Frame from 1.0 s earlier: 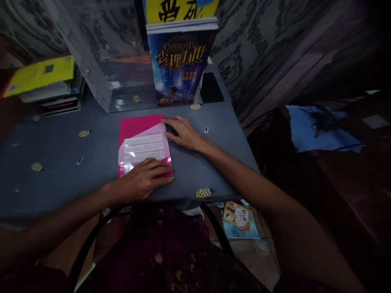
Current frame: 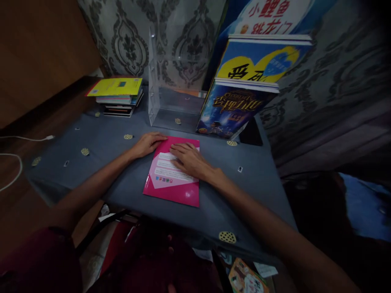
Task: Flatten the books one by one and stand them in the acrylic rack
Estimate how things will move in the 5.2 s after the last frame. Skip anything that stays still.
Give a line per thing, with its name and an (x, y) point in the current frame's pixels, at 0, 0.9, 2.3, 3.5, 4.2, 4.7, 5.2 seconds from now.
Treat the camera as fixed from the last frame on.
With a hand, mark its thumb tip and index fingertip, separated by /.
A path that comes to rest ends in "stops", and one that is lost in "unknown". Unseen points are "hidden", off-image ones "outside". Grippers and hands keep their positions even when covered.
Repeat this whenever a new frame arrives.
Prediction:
pink children's book: (174, 169) (175, 163) (176, 162) (173, 191) (191, 145) (177, 162) (177, 165)
left hand: (162, 141)/(168, 139) (163, 141)/(169, 138) (196, 143)/(203, 140) (200, 184)/(207, 167) (156, 136)/(168, 137) (166, 137)/(164, 129) (164, 147)/(170, 141)
right hand: (172, 160)/(168, 152) (155, 193)/(146, 188) (187, 181)/(182, 166) (190, 235)/(177, 213) (230, 145)/(214, 147) (202, 130)/(197, 140) (203, 149)/(201, 141)

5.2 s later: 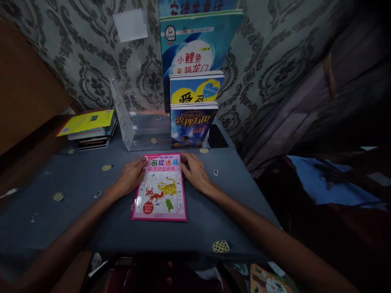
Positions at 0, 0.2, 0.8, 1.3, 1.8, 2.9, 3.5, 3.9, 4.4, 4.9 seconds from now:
left hand: (144, 170)/(149, 162) (145, 169)/(150, 162) (170, 164)/(181, 159) (173, 163)/(183, 156) (172, 161)/(182, 152) (172, 164)/(182, 159) (175, 182)/(184, 178) (170, 225)/(189, 219) (153, 236)/(168, 223) (129, 234)/(143, 217)
right hand: (179, 163)/(176, 156) (179, 179)/(174, 174) (178, 182)/(174, 175) (179, 171)/(176, 162) (179, 165)/(178, 155) (190, 214)/(178, 206) (192, 230)/(178, 221) (193, 234)/(180, 225) stops

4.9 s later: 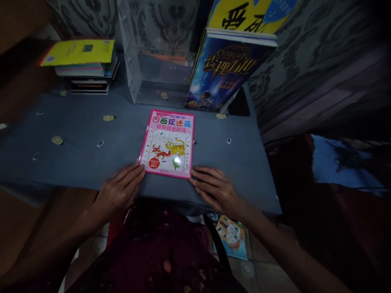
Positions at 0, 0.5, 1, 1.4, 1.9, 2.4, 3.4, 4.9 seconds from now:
pink children's book: (169, 143) (166, 141) (172, 131) (171, 130) (174, 129) (174, 129) (168, 131) (166, 139)
left hand: (136, 182)/(151, 170) (139, 149)/(138, 137) (162, 135)/(161, 126) (189, 151)/(190, 143) (193, 146)/(192, 143) (193, 146)/(192, 144) (164, 124)/(166, 117) (152, 145)/(146, 144)
right hand: (198, 188)/(186, 182) (157, 197)/(148, 183) (163, 159)/(156, 155) (211, 130)/(199, 129) (210, 132)/(199, 131) (211, 133)/(200, 133) (196, 151)/(191, 147) (185, 130)/(182, 123)

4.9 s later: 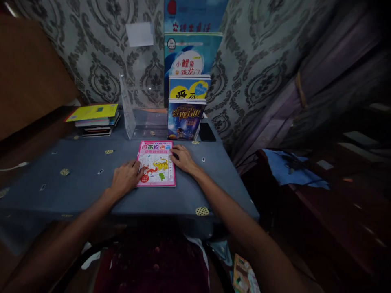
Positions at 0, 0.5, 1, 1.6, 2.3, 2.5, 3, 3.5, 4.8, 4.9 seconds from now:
left hand: (143, 168)/(139, 168) (169, 187)/(170, 177) (168, 181)/(170, 179) (167, 183)/(169, 179) (172, 150)/(172, 146) (171, 150)/(172, 145) (171, 150)/(172, 144) (171, 150)/(172, 145) (166, 151)/(170, 150) (163, 150)/(167, 149)
right hand: (170, 156)/(167, 151) (169, 156)/(166, 152) (167, 163)/(165, 154) (171, 184)/(170, 166) (171, 183)/(173, 162) (171, 183)/(171, 164) (171, 183)/(170, 166) (171, 184)/(171, 168) (165, 169)/(162, 158) (162, 161)/(159, 152)

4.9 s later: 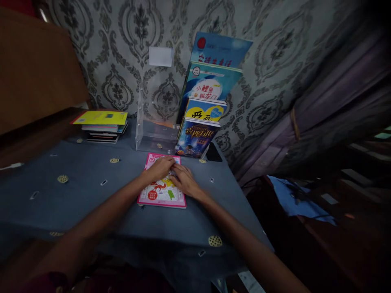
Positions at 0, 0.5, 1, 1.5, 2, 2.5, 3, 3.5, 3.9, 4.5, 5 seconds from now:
left hand: (170, 165)/(174, 165) (153, 160)/(157, 156) (153, 159)/(157, 155) (154, 159)/(157, 156) (154, 160)/(156, 158) (161, 166)/(165, 163) (179, 200)/(186, 198) (177, 205)/(186, 204) (178, 202)/(187, 201) (181, 201)/(188, 199) (156, 161)/(157, 157)
right hand: (170, 177)/(166, 167) (168, 166)/(171, 157) (173, 164)/(175, 157) (173, 164)/(175, 157) (175, 168)/(175, 160) (178, 174)/(175, 165) (180, 174)/(175, 163) (180, 176)/(175, 167) (180, 175)/(175, 166) (176, 165)/(176, 156) (176, 165)/(176, 157)

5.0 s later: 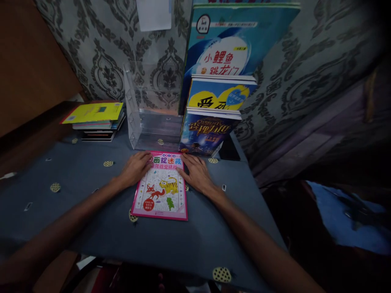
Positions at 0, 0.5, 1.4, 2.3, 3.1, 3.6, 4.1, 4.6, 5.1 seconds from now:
left hand: (153, 164)/(155, 158) (158, 160)/(163, 156) (175, 162)/(185, 158) (176, 197)/(187, 200) (153, 167)/(161, 166) (145, 158)/(154, 156) (147, 158)/(154, 157) (146, 159)/(154, 157) (149, 161)/(155, 158)
right hand: (177, 168)/(178, 156) (177, 167)/(178, 156) (180, 170)/(181, 150) (180, 168)/(178, 158) (174, 175)/(168, 169) (144, 183)/(138, 176) (139, 213)/(130, 206) (155, 208)/(147, 196) (166, 206)/(167, 186)

